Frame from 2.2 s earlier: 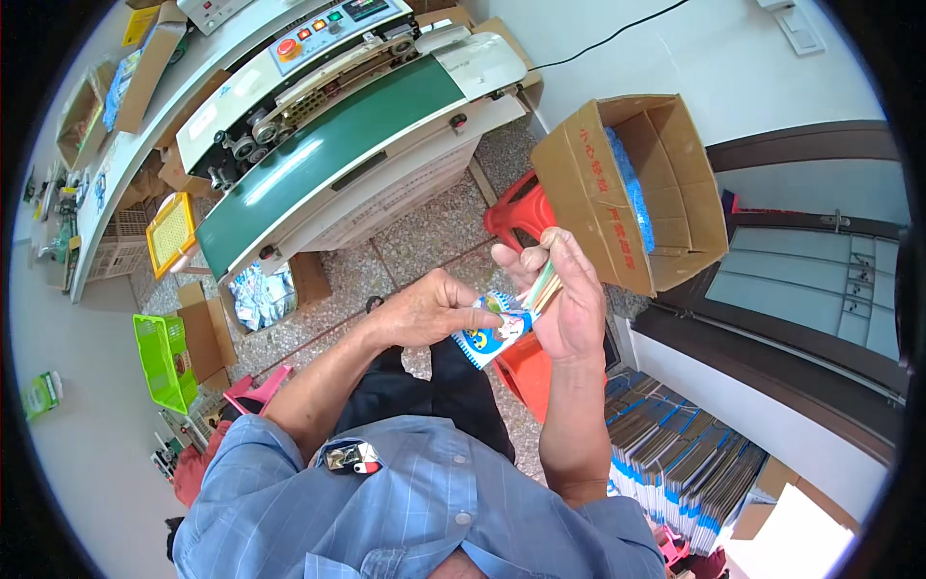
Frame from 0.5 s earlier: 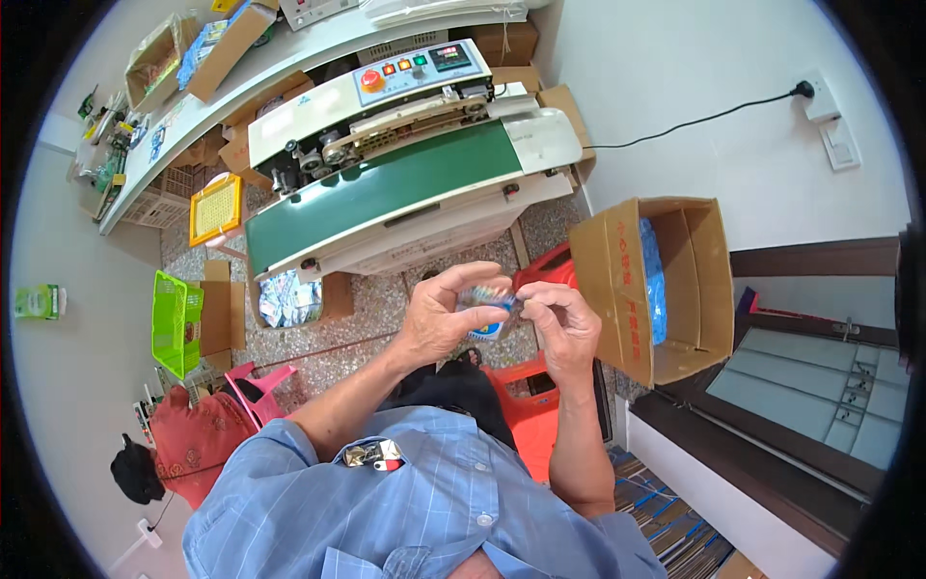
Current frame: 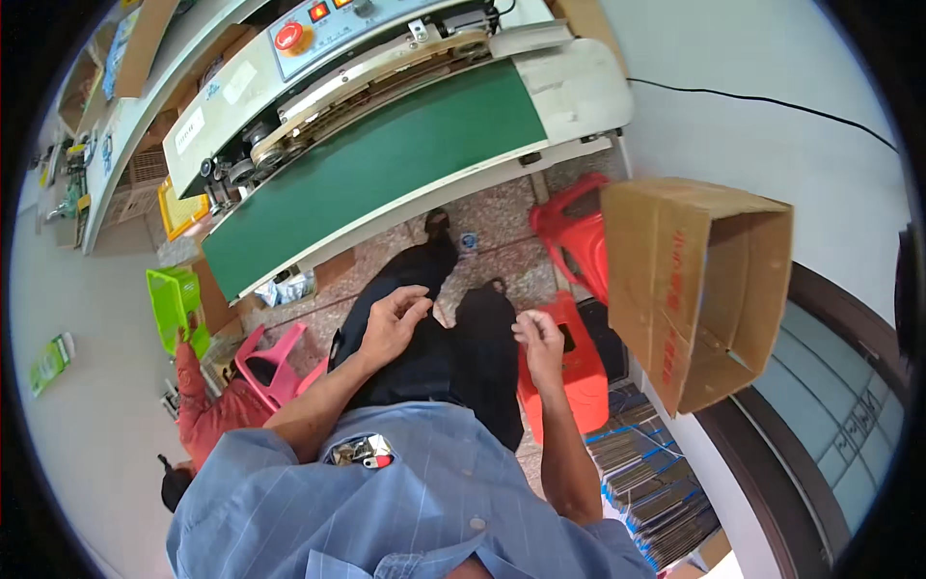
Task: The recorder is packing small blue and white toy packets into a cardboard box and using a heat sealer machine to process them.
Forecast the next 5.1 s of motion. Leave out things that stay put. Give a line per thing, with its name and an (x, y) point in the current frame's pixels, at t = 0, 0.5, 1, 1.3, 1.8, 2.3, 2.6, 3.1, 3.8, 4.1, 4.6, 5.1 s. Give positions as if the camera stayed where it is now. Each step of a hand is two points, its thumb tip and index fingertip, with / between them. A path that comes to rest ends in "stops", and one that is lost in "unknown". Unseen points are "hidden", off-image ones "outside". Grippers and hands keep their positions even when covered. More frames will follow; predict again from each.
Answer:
blue and white toy packet: (469, 242) (469, 242) (469, 242) (467, 247) (480, 262) (489, 265) (485, 256) (487, 253) (497, 278) (520, 310) (530, 365) (476, 272)
left hand: (424, 306)/(425, 295) (412, 322)/(410, 312) (449, 273)/(446, 277) (455, 256)/(454, 259) (459, 273)/(467, 255) (472, 274)/(484, 263) (476, 269)/(477, 263) (473, 268)/(475, 261) (475, 292)/(478, 285) (491, 316)/(493, 312) (520, 339)/(523, 328) (481, 245)/(494, 233)
right hand: (525, 318)/(521, 316) (497, 309)/(496, 310) (480, 262)/(481, 263) (468, 254)/(470, 258) (472, 266)/(471, 270) (483, 279)/(487, 283) (511, 261)/(514, 256) (506, 261)/(512, 253) (517, 284)/(522, 279) (516, 312)/(520, 306) (514, 349)/(517, 329) (499, 267)/(489, 252)

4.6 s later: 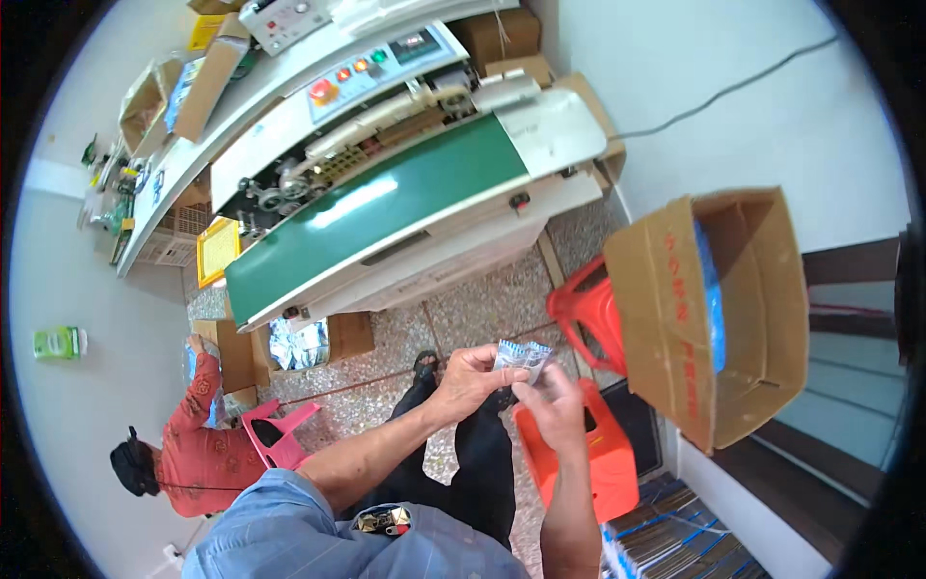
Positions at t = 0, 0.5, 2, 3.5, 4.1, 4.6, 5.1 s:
blue and white toy packet: (521, 362) (471, 232) (429, 158) hidden hidden hidden hidden
orange-red plastic stool: (593, 452) (593, 452) hidden (539, 456) (554, 408) (567, 359) (560, 361)
left hand: (523, 372)/(527, 362) (464, 234)/(478, 229) (412, 248)/(421, 255) (430, 327)/(425, 332) (447, 313)/(442, 314) (470, 313)/(466, 318) (435, 356)/(433, 357)
right hand: (518, 385)/(522, 366) (482, 256)/(475, 251) (429, 159)/(426, 168) (562, 414)/(566, 408) (562, 363)/(567, 358) (536, 303)/(538, 298) (529, 309)/(530, 304)

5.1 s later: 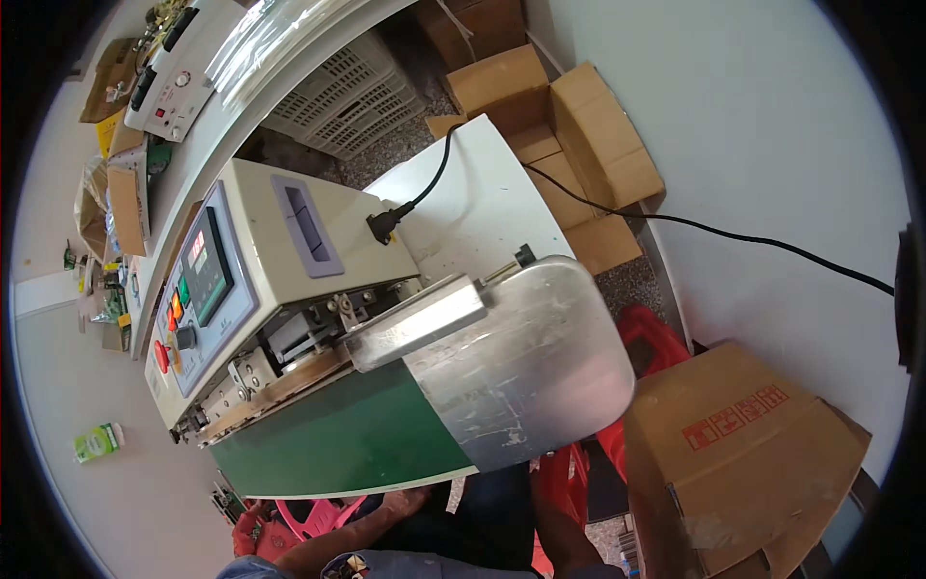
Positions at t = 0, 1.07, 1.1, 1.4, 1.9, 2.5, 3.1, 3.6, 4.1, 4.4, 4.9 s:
orange-red plastic stool: (561, 492) (598, 453) (599, 452) (599, 452) (599, 452) hidden hidden hidden hidden hidden hidden
left hand: (431, 484)/(431, 478) (442, 462)/(445, 454) (442, 461)/(445, 453) (436, 463)/(439, 453) (453, 465)/(455, 455) (434, 448)/(440, 446) (458, 449)/(459, 449) (486, 438)/(483, 436) (492, 435)/(488, 432) stops
right hand: (534, 420)/(538, 406) (552, 345)/(552, 334) (553, 343)/(553, 332) (558, 381)/(561, 372) outside/(567, 576) outside/(757, 568) (679, 507)/(697, 507) (638, 498)/(655, 481) (628, 488)/(643, 465) (631, 472)/(644, 451) (675, 474)/(676, 470)

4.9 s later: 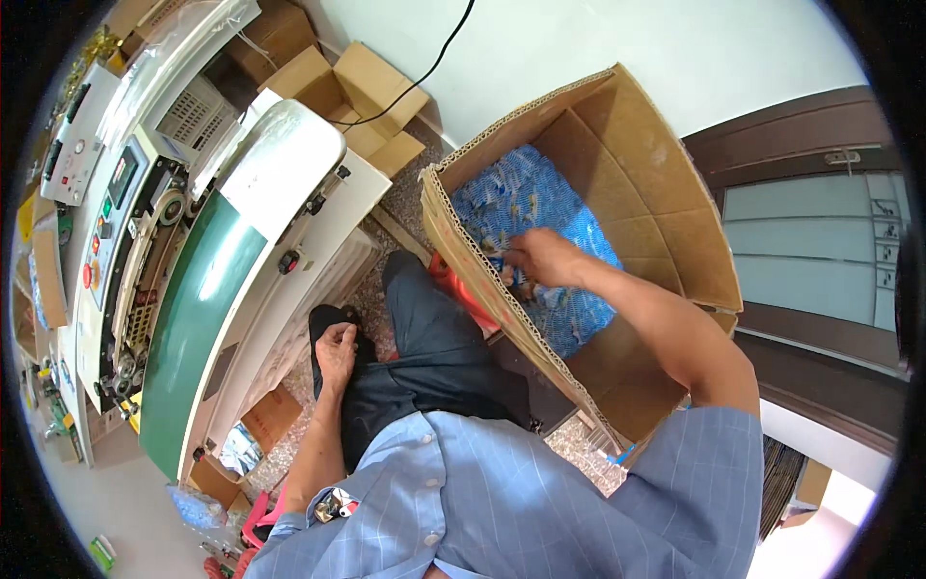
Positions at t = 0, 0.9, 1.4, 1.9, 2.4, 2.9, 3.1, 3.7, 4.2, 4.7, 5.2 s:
bunch of blue and white toy packets: (512, 274) (654, 228) (623, 191) (557, 121) (331, 143) (338, 163) (377, 195) (614, 164) (599, 147) (602, 154) (570, 137)
small bunch of blue and white toy packets: hidden hidden hidden hidden (539, 110) (437, 195) (489, 263) (702, 172) (723, 141) (743, 152) (721, 138)
blue and white toy packet: hidden hidden hidden hidden outside (354, 38) (435, 51) (697, 102) (649, 88) (662, 85) (610, 63)
left hand: (351, 326)/(352, 327) (609, 286)/(606, 160) (634, 225)/(638, 167) (577, 178)/(588, 119) (399, 141)/(385, 87) (385, 160)/(374, 127) (431, 196)/(416, 155) (665, 204)/(648, 153) (644, 180)/(623, 140) (648, 183)/(629, 143) (626, 168)/(602, 132)
right hand: (511, 260)/(517, 263) (656, 199)/(639, 209) (575, 140)/(578, 151) (646, 127)/(606, 121) (546, 123)/(528, 98) (405, 225)/(422, 137) (446, 239)/(462, 150) (692, 178)/(678, 170) (677, 161)/(684, 161) (691, 166)/(706, 173) (674, 161)/(689, 166)

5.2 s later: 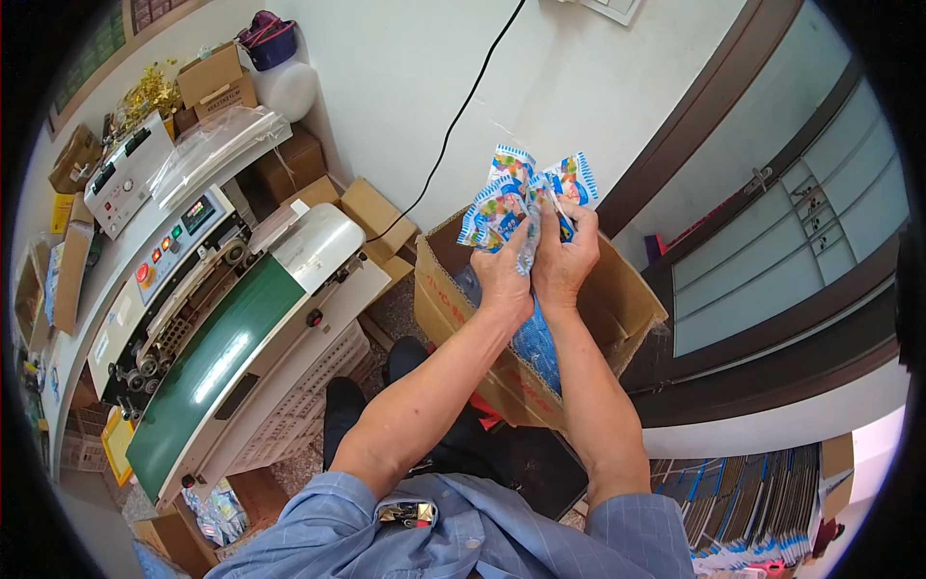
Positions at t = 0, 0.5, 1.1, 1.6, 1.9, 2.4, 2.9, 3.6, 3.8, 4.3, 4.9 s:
bunch of blue and white toy packets: (496, 213) (479, 215) (432, 219) (452, 219) (466, 221) (433, 218) (335, 239) (243, 416) stops
small bunch of blue and white toy packets: (569, 184) (568, 178) (524, 276) (517, 294) hidden hidden hidden hidden hidden hidden hidden
blue and white toy packet: hidden hidden hidden hidden hidden (502, 211) (384, 196) (298, 249) (288, 250) (274, 254) (231, 311)
blue and white toy packet: hidden hidden hidden hidden hidden hidden (449, 168) (340, 220) (327, 224) (307, 226) (304, 245)
blue and white toy packet: (511, 168) (482, 168) (438, 163) (461, 161) (467, 165) (415, 173) (283, 201) (238, 359) (239, 366) stops
left hand: (528, 222)/(515, 208) (496, 208)/(503, 205) (440, 207)/(452, 203) (467, 214)/(477, 209) (487, 219)/(492, 214) (468, 220)/(467, 212) (365, 227)/(362, 220) (256, 405)/(249, 392) (257, 408)/(251, 397) unknown
right hand: (549, 207)/(560, 208) (561, 192)/(569, 196) (533, 288)/(530, 280) (537, 284)/(535, 263) (494, 305)/(522, 214) (494, 246)/(501, 208) (414, 201)/(406, 186) (305, 245)/(308, 242) (293, 246)/(297, 244) (273, 251)/(278, 250) (275, 257)/(279, 257)

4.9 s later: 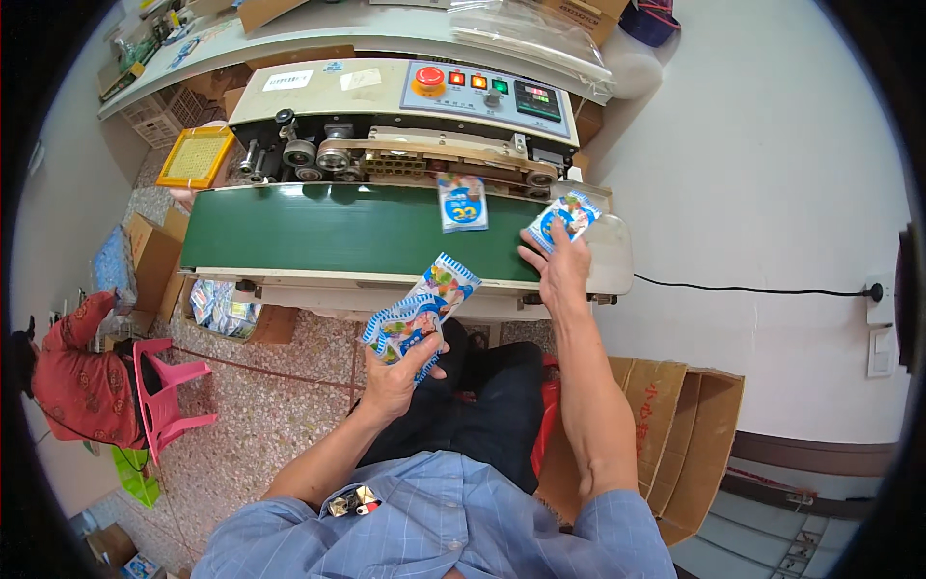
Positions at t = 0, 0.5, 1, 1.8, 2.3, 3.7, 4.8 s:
bunch of blue and white toy packets: (405, 330) (414, 334) (409, 324) (435, 316) (451, 293) (411, 284) (421, 248)
blue and white toy packet: (564, 220) (552, 213) (247, 190) (247, 190) (247, 190) hidden hidden
blue and white toy packet: (446, 285) (455, 289) (449, 275) (570, 225) (496, 219) (205, 213) hidden
blue and white toy packet: hidden hidden hidden hidden hidden (524, 210) (266, 202)
blue and white toy packet: hidden hidden hidden hidden hidden (435, 285) (537, 212)
left hand: (434, 338)/(431, 320) (443, 342)/(439, 322) (437, 334)/(438, 316) (455, 330)/(456, 307) (464, 312)/(461, 292) (444, 298)/(444, 273) (459, 268)/(452, 250)
right hand: (557, 218)/(553, 217) (550, 212)/(544, 213) (513, 217)/(511, 220) (565, 223)/(560, 222) (532, 204)/(525, 207) (534, 196)/(523, 197) (541, 204)/(535, 204)

